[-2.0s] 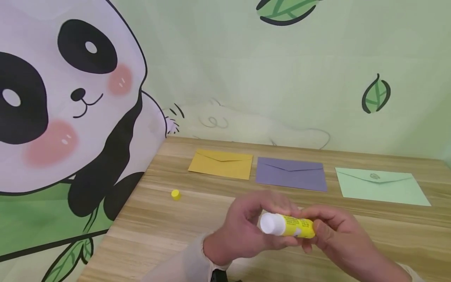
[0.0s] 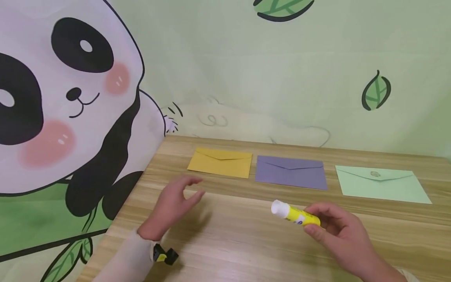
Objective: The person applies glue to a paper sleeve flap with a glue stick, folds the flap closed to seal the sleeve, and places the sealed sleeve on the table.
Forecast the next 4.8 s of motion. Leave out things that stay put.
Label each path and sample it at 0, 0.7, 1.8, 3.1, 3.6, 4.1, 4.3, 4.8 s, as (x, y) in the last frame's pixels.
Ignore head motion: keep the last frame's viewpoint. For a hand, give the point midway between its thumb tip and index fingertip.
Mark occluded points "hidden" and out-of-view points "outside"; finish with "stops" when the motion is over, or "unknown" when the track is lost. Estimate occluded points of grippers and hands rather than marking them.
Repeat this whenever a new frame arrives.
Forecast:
yellow glue stick: (296, 215) (305, 212) (295, 226) (297, 244) (302, 264) (298, 261) (297, 259) (283, 245)
yellow glue stick cap: (173, 193) (174, 191) (255, 218) (270, 238) (279, 259) (278, 256) (278, 254) (265, 236)
left hand: (203, 182) (181, 188) (250, 214) (264, 235) (272, 254) (273, 250) (273, 249) (262, 227)
right hand: (296, 214) (306, 211) (297, 221) (289, 237) (282, 253) (278, 251) (277, 251) (269, 237)

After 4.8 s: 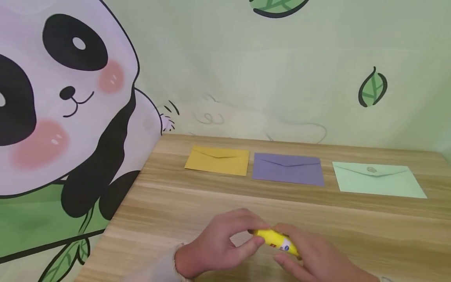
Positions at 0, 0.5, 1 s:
yellow glue stick: (281, 242) (202, 190) (179, 189)
yellow glue stick cap: (262, 234) (194, 182) (173, 179)
left hand: (260, 225) (202, 177) (182, 174)
right hand: (266, 235) (294, 219) (314, 216)

